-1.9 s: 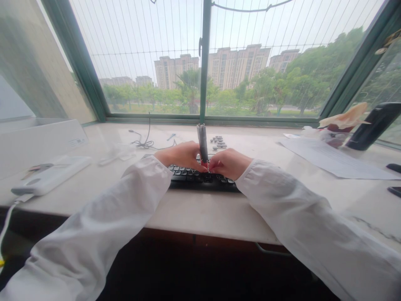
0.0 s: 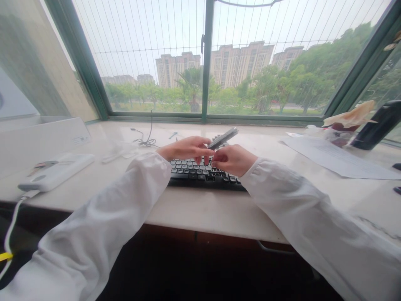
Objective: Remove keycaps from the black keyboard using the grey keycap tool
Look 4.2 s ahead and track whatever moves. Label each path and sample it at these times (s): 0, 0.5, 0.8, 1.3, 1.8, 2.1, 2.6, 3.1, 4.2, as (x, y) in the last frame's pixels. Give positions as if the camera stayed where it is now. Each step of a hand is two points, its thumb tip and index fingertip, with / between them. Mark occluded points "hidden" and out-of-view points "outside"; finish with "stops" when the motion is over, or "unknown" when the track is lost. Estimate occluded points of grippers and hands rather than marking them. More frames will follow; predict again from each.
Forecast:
grey keycap tool: (222, 140) (222, 142) (222, 143) (222, 142) (224, 141) (226, 134) (232, 135) (235, 133) (226, 139)
small black keycap: hidden hidden hidden hidden hidden (212, 148) (212, 149) (214, 145) (217, 137)
left hand: (216, 155)/(214, 156) (218, 151)/(211, 159) (217, 152)/(213, 161) (213, 153)/(208, 160) (215, 149)/(209, 155) (216, 144)/(211, 146) (223, 151)/(222, 148) (217, 148)/(215, 144) (218, 137)/(216, 140)
right hand: (214, 164)/(215, 167) (217, 165)/(217, 170) (217, 167)/(213, 171) (217, 166)/(214, 170) (214, 164)/(215, 168) (211, 150)/(216, 156) (212, 137)/(213, 150) (216, 137)/(216, 147) (208, 146)/(210, 153)

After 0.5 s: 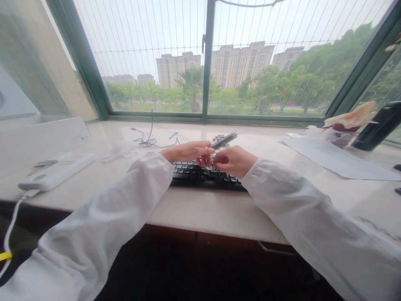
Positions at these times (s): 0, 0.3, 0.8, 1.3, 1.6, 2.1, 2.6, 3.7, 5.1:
grey keycap tool: (222, 142) (223, 143) (222, 142) (225, 142) (226, 134) (233, 135) (236, 133) (226, 139) (227, 142)
small black keycap: hidden hidden hidden hidden (213, 148) (212, 149) (214, 145) (217, 137) hidden
left hand: (219, 151)/(211, 159) (218, 152)/(213, 161) (214, 153)/(208, 160) (215, 149)/(210, 155) (217, 144)/(212, 146) (224, 151)/(223, 148) (217, 148)/(215, 144) (219, 137)/(217, 140) (210, 170)/(205, 169)
right hand: (218, 165)/(218, 170) (218, 167)/(213, 171) (217, 166)/(215, 170) (214, 164)/(216, 169) (211, 150)/(217, 156) (213, 137)/(213, 151) (217, 137)/(217, 147) (209, 146)/(210, 153) (211, 159)/(215, 160)

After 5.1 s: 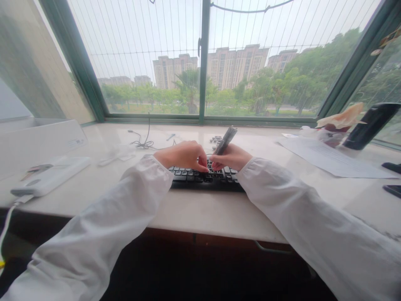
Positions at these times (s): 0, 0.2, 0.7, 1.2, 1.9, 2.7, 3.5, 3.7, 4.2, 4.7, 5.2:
grey keycap tool: (224, 144) (224, 143) (224, 143) (224, 145) (220, 144) (215, 144) (220, 143) stops

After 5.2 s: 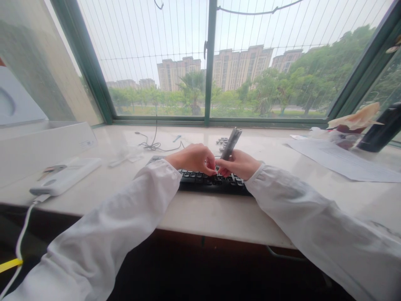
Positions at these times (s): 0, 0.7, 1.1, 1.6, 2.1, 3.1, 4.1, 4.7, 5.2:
grey keycap tool: (229, 145) (228, 146) (228, 145) (229, 143) (229, 144) (227, 145) (222, 143) (225, 143) (221, 144)

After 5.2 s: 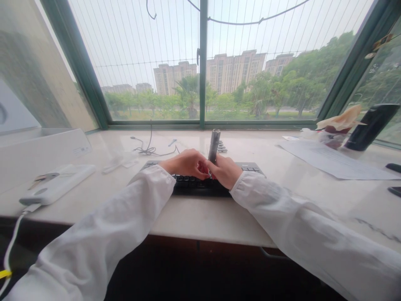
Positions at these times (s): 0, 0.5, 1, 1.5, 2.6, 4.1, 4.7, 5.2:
right hand: (206, 161)/(204, 167) (208, 161)/(207, 169) (203, 163)/(204, 164) (201, 162)/(204, 163) (205, 156)/(208, 157) stops

